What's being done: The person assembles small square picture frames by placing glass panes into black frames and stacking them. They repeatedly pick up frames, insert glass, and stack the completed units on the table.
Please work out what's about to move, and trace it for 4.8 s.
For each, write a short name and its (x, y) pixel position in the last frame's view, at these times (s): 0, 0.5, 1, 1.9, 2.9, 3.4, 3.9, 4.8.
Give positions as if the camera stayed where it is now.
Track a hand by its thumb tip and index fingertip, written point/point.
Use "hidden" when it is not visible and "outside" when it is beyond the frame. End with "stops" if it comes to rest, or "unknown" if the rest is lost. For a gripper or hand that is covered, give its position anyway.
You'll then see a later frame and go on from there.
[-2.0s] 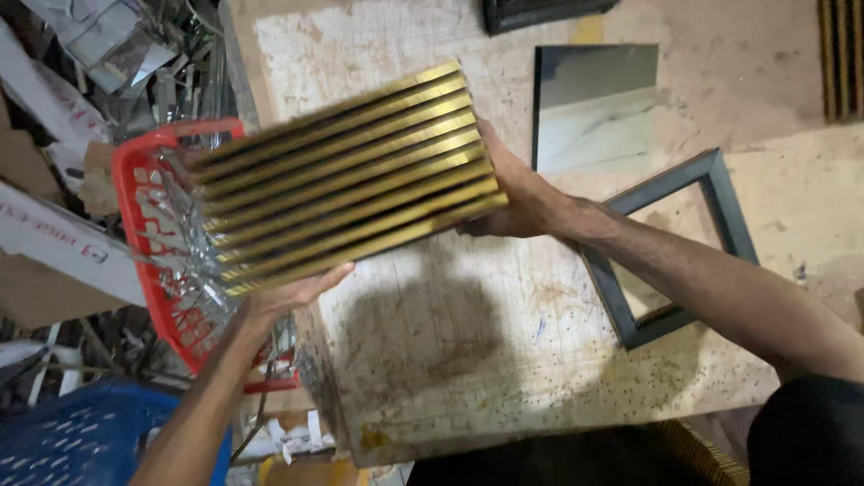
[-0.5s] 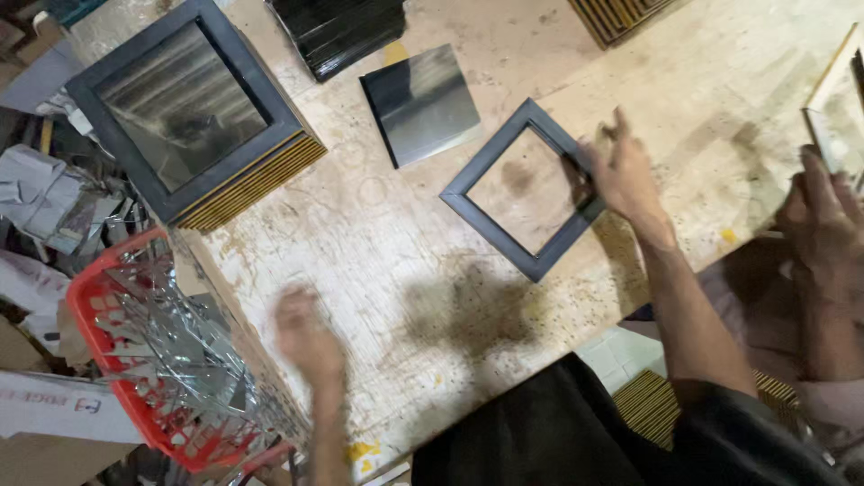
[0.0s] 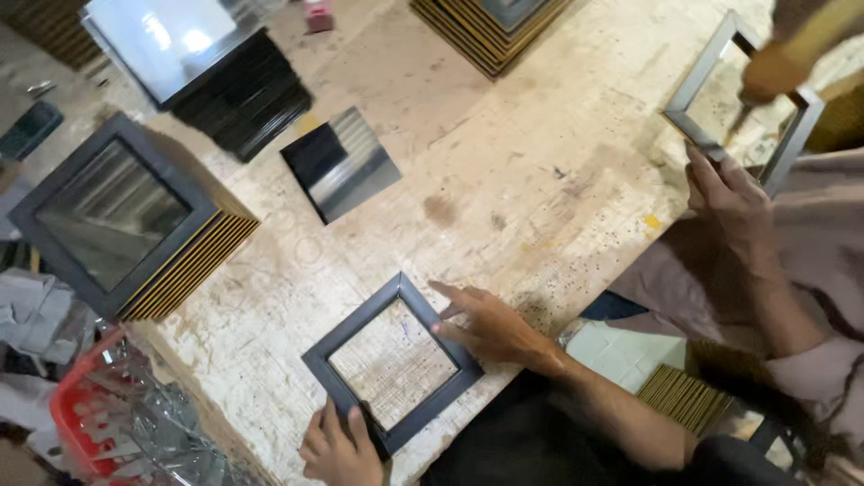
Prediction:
black square frame: (391, 364) (402, 365) (402, 365) (396, 355) (395, 358) (365, 345) (140, 236) (111, 223)
square glass pane: (340, 165) (340, 165) (332, 222) (413, 357) (391, 367) (348, 348) (129, 238) (104, 212)
black square frame: (743, 101) (743, 101) (743, 101) (743, 101) (743, 101) (743, 101) (743, 101) (344, 342)
left hand: (361, 397)/(332, 388) (329, 227)/(287, 227) (315, 278)/(283, 274) (370, 408)/(339, 390) (382, 418)/(352, 412) (342, 416)/(321, 428) (83, 285)/(56, 292) (331, 411)/(309, 405)
right hand: (440, 326)/(433, 274) (374, 200)/(397, 145) (369, 233)/(371, 202) (467, 358)/(468, 309) (454, 353)/(458, 299) (435, 334)/(430, 277) (196, 201)/(191, 171) (401, 338)/(400, 285)

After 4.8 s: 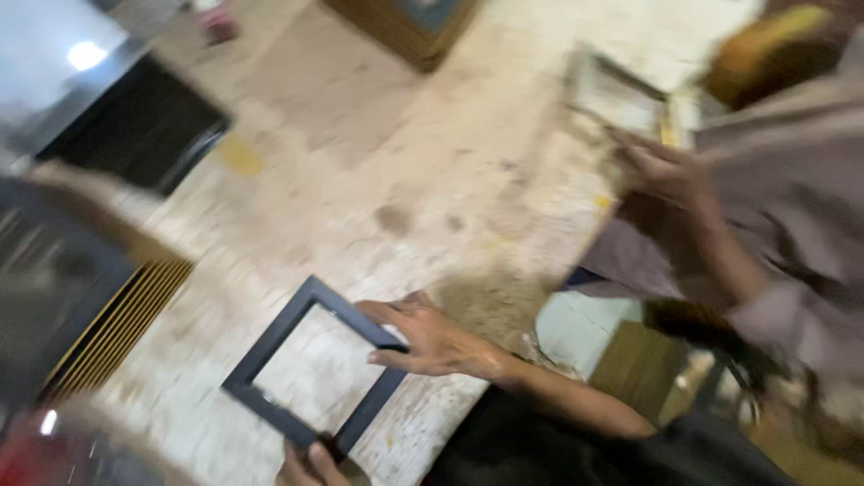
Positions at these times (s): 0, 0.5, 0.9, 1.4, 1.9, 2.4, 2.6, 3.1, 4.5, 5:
small stack of glass panes: (61, 61) (61, 61) (71, 88) (82, 114) (71, 91) (193, 178) (257, 216) (237, 180) (252, 210) (252, 210)
black square frame: (628, 101) (628, 101) (628, 101) (628, 101) (628, 101) (628, 101) (628, 101) (628, 101) (628, 101) (437, 185)
left hand: (316, 434)/(290, 432) (51, 284)/(32, 254) unknown
right hand: (377, 350)/(368, 296) (324, 135)/(306, 109) unknown

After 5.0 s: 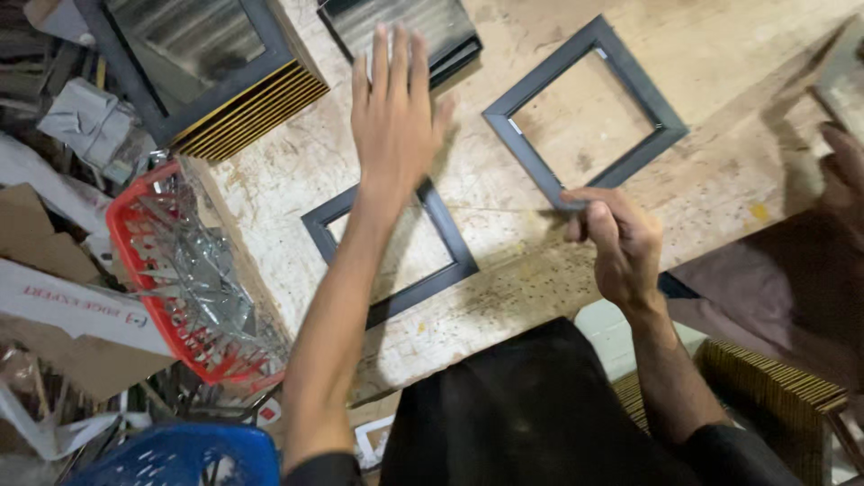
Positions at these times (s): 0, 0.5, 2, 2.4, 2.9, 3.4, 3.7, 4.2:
black square frame: (391, 246) (391, 246) (385, 239) (384, 239) (386, 238) (386, 239) (247, 173) (172, 63)
square glass pane: (398, 30) (477, 158) (385, 238) (383, 239) (381, 239) (385, 239) (245, 171) (171, 61)
left hand: (444, 107)/(410, 53) (455, 217)/(458, 196) (373, 282)/(354, 261) (372, 280)/(359, 262) (374, 277)/(359, 257) (385, 296)/(348, 286) (251, 267)/(224, 264) (144, 161)/(111, 149)
right hand: (600, 205)/(575, 200) (625, 229)/(575, 198) (446, 256)/(442, 227) (424, 238)/(422, 208) (399, 226)/(402, 199) (451, 235)/(455, 192) (369, 173)/(366, 121) unknown

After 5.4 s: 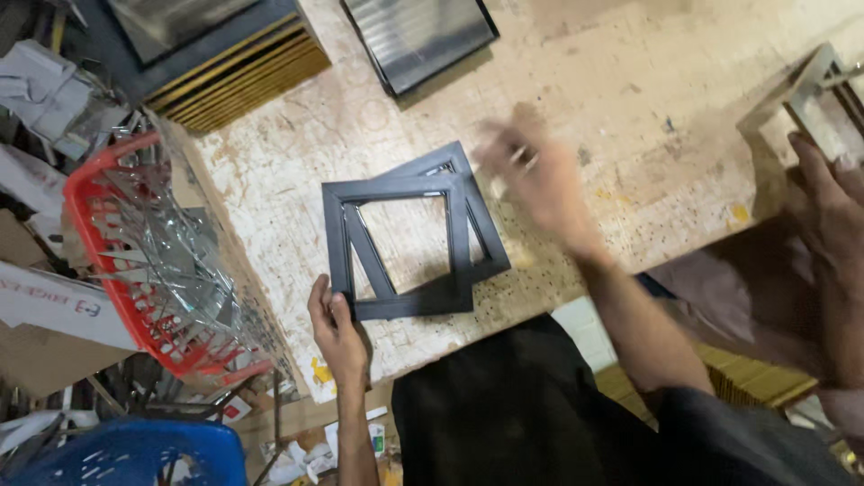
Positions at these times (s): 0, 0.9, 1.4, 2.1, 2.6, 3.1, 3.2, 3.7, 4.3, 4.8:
black square frame: (427, 227) (410, 231) stops
black square frame: (398, 247) (421, 233) (419, 226) (414, 227) (286, 143) (164, 40) stops
square glass pane: (419, 32) (487, 181) (417, 230) (413, 230) (295, 147) (181, 42) (157, 20) stops
square glass pane: hidden hidden hidden hidden hidden (414, 41) (414, 41) (414, 41) outside (436, 220)
left hand: (338, 294)/(323, 277) (371, 288)/(369, 280) (379, 275)/(364, 260) (382, 281)/(367, 270) (283, 239)/(255, 237) (142, 194)/(148, 186) (241, 247)/(240, 240) (362, 265)/(330, 249) (355, 288)/(339, 274) (376, 268)/(360, 242)
right hand: (485, 157)/(483, 136) (537, 203)/(546, 160) (470, 238)/(477, 191) (475, 236)/(487, 195) (389, 141)/(396, 89) (492, 16)/(499, 12) (530, 81)/(534, 79) (556, 96)/(556, 84) outside (494, 229)/(497, 195)

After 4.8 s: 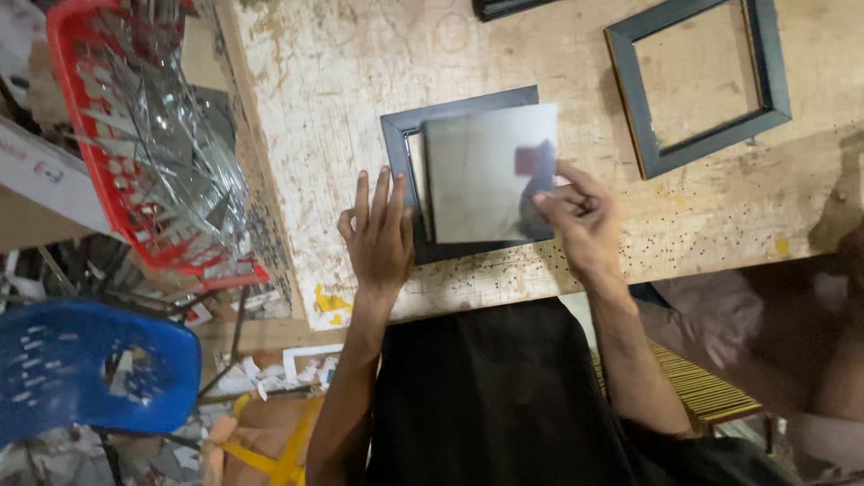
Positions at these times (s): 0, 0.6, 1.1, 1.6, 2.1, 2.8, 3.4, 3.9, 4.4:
black square frame: (466, 173) (466, 173) (451, 161) outside outside stops
square glass pane: (491, 174) (466, 174) (450, 167) outside outside stops
black square frame: (698, 78) (698, 78) (698, 78) (698, 78) (700, 86) (500, 214) (421, 211) (424, 206) (427, 205)
left hand: (406, 209)/(396, 176) (410, 207)/(396, 176) (403, 209)/(367, 186) outside (392, 177)/(384, 154) (434, 214)/(412, 183) (370, 257)/(348, 248) (376, 253)/(348, 246) (374, 247)/(347, 240)
right hand: (544, 200)/(555, 165) (502, 202)/(515, 163) (506, 194)/(540, 136) unknown

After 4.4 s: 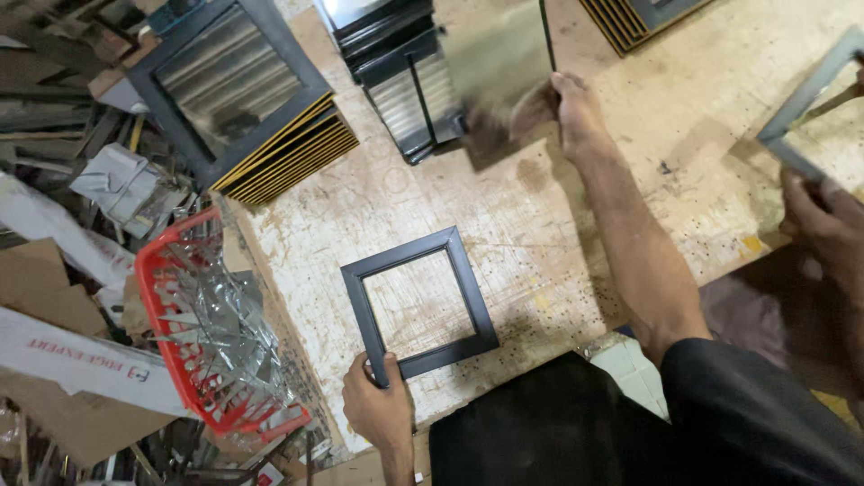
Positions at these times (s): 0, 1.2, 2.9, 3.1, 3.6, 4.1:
black square frame: (420, 305) (432, 291) (235, 137) stops
square glass pane: (497, 65) (436, 296) (235, 133) stops
black square frame: (826, 115) (826, 115) (826, 115) (627, 166) (446, 246) (441, 270)
left hand: (390, 356)/(367, 356) (411, 339)/(386, 320) (172, 199)/(154, 187) (412, 279)/(403, 262) (435, 324)/(407, 312) (400, 336)/(387, 323)
right hand: (550, 69)/(538, 74) (489, 292)/(481, 264) (411, 106)/(418, 86) (685, 120)/(724, 97) (521, 256)/(521, 224) (453, 119)/(470, 69)

